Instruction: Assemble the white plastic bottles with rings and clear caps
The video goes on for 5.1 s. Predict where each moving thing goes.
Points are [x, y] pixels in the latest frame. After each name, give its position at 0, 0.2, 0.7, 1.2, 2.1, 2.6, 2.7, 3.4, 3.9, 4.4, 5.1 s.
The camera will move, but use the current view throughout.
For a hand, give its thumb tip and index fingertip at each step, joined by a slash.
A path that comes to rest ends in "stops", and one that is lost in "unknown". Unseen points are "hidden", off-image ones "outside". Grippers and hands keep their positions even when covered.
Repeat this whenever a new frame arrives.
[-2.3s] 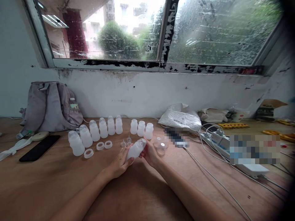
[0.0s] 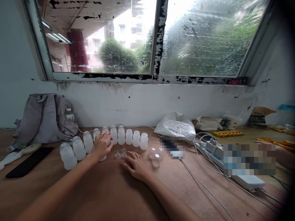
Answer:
white plastic bottle: [129, 137] [129, 137] [129, 137] [129, 137] [129, 137] [129, 137] [129, 137] [129, 137] [129, 137] [129, 137] [127, 143]
white screw ring: [102, 157] [103, 156] [115, 155] [119, 167] [119, 168] [122, 165] [123, 164] [127, 161] [127, 164] [113, 156] [111, 157]
clear silicone nipple: [124, 154] [124, 154] [120, 167] [121, 168] [121, 167] [122, 166] [123, 165] [126, 163] [125, 166] [112, 156] hidden
left hand: [113, 142]/[114, 140] [105, 158]/[105, 151] [117, 157]/[117, 152] [123, 173]/[124, 164] [120, 164]/[121, 166] [120, 159]/[123, 160] [122, 162]/[123, 161] [121, 175]/[126, 159] [123, 161]/[121, 158] [112, 154]/[113, 154] [111, 153]/[112, 154]
right hand: [125, 165]/[123, 158] [123, 169]/[121, 159] [129, 166]/[123, 168] [130, 163]/[125, 165] [130, 166]/[124, 161] [128, 165]/[126, 165] [128, 165]/[127, 164] [130, 162]/[130, 160] [130, 161]/[128, 159] [128, 157]/[127, 148] [129, 140]/[129, 139]

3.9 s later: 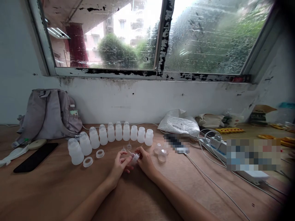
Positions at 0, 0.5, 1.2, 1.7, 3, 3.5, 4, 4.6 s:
white plastic bottle: [134, 133] [134, 133] [133, 139] [132, 152] [136, 155] [134, 160] [131, 163] [136, 160]
white screw ring: [136, 158] [122, 151] [121, 152] [122, 150] [125, 152] [124, 156] [122, 157] [124, 151]
clear silicone nipple: [133, 161] [119, 152] hidden hidden [122, 152] hidden hidden [119, 149]
left hand: [131, 156]/[128, 153] [120, 149]/[120, 149] [118, 149]/[119, 149] [119, 149]/[121, 149] [122, 153]/[120, 145] [123, 152]/[125, 150] [121, 151]/[123, 150] [124, 154]/[127, 149]
right hand: [137, 157]/[135, 154] [135, 152]/[134, 144] [135, 136]/[134, 136] [132, 155]/[134, 149] [138, 153]/[136, 151] [136, 153]/[134, 156] [130, 161]/[129, 159] [137, 153]/[131, 160]

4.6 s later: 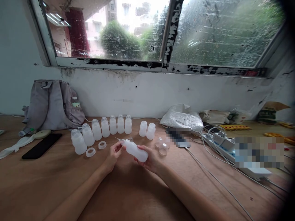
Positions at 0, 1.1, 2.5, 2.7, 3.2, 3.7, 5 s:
white plastic bottle: [137, 152] [129, 149] [124, 149] [122, 150] [126, 154] [127, 156] [129, 161]
white screw ring: [126, 144] [120, 142] [134, 146] [134, 148] [137, 155] [139, 157] [140, 161]
clear silicone nipple: [121, 141] [116, 140] [138, 144] [138, 147] hidden hidden hidden
clear plastic cap: [163, 150] [163, 150] [141, 144] [141, 147] [141, 154] [145, 158] [147, 161]
left hand: [126, 146]/[129, 141] [129, 148]/[130, 146] [126, 146]/[125, 144] [124, 145]/[123, 144] [126, 148]/[125, 150] [127, 149]/[127, 151] [126, 153]/[126, 157]
right hand: [139, 145]/[133, 152] [136, 147]/[133, 146] [143, 142]/[142, 139] [146, 139]/[141, 142] [138, 146]/[136, 151] [143, 141]/[137, 151] [143, 142]/[140, 154]

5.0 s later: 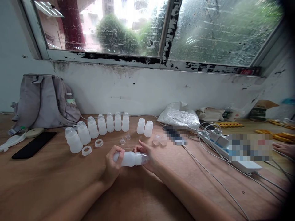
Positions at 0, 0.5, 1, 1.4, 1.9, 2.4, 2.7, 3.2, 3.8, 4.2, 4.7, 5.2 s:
white plastic bottle: [126, 159] [126, 159] [127, 160] [131, 154] [134, 131] [133, 124] stops
white screw ring: [138, 159] [138, 158] [139, 160] [143, 153] [139, 123] [134, 118] stops
white screw ring: [99, 143] [99, 143] [99, 143] [99, 143] [99, 143] [105, 144] [109, 145] [116, 146] [125, 148] [128, 151] [126, 155] [126, 156]
clear silicone nipple: [122, 141] [122, 141] [122, 141] [122, 141] [122, 141] [122, 141] [122, 141] [123, 141] [128, 151] [128, 154] [126, 156] [126, 156]
clear plastic cap: [144, 159] [144, 158] [144, 160] [147, 152] [142, 119] [135, 114] stops
left hand: [123, 151]/[124, 155] [123, 152]/[124, 156] [124, 153]/[124, 157] [132, 159]/[132, 146] [119, 144]/[120, 140] [108, 144]/[105, 137] [108, 145]/[106, 138] [119, 149]/[120, 140] [125, 151]/[126, 142] [126, 154]/[127, 150] [127, 158]/[127, 149] [126, 155]/[128, 151]
right hand: [140, 140]/[137, 152] [139, 141]/[137, 152] [138, 145]/[137, 153] [143, 137]/[143, 146] [141, 118]/[140, 116] [132, 115]/[133, 114] [131, 115]/[133, 113] [124, 143]/[123, 141] [131, 154]/[129, 150] [132, 149]/[128, 147] [135, 147]/[130, 145] [135, 148]/[130, 146]

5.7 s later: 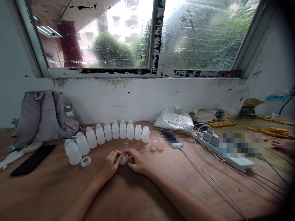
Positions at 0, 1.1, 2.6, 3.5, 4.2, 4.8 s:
white plastic bottle: [138, 133] [138, 133] [137, 132] [134, 147] [128, 156] [130, 155]
white screw ring: [124, 160] [127, 156] [114, 152] [115, 154] [115, 152] [117, 151]
clear silicone nipple: [124, 161] [126, 158] [114, 153] [115, 154] hidden hidden
left hand: [121, 156]/[123, 157] [126, 166]/[126, 157] [112, 148]/[114, 152] [114, 149]/[115, 152] [113, 149]/[113, 149] [115, 150]/[113, 147]
right hand: [130, 162]/[123, 154] [131, 157]/[129, 152] [136, 134]/[137, 127] [132, 153]/[134, 144] [130, 162]/[128, 150] [130, 160]/[129, 150]

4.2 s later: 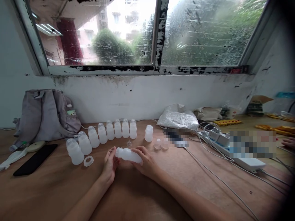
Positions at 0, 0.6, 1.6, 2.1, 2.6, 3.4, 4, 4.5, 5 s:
white plastic bottle: [132, 156] [134, 156] [134, 155] [134, 155] [133, 155] [133, 154] [134, 157] [132, 158] [128, 167]
white screw ring: [119, 152] [121, 152] [121, 151] [121, 151] [121, 152] [122, 150] [122, 151] [121, 155] [118, 161]
clear silicone nipple: hidden hidden hidden hidden hidden hidden [116, 149] [115, 151] [111, 156]
left hand: [116, 149]/[116, 149] [118, 151]/[116, 147] [118, 149]/[116, 146] [118, 149]/[117, 147] [118, 150]/[117, 148] [119, 149]/[120, 146] [123, 152]/[124, 146] [120, 149]/[124, 147] [122, 152]/[123, 152]
right hand: [134, 162]/[131, 151] [134, 161]/[133, 151] [134, 160]/[133, 150] [134, 160]/[133, 150] [134, 160]/[134, 151] [134, 159]/[134, 150] [135, 157]/[135, 156] [132, 163]/[133, 155] [127, 176]/[128, 161]

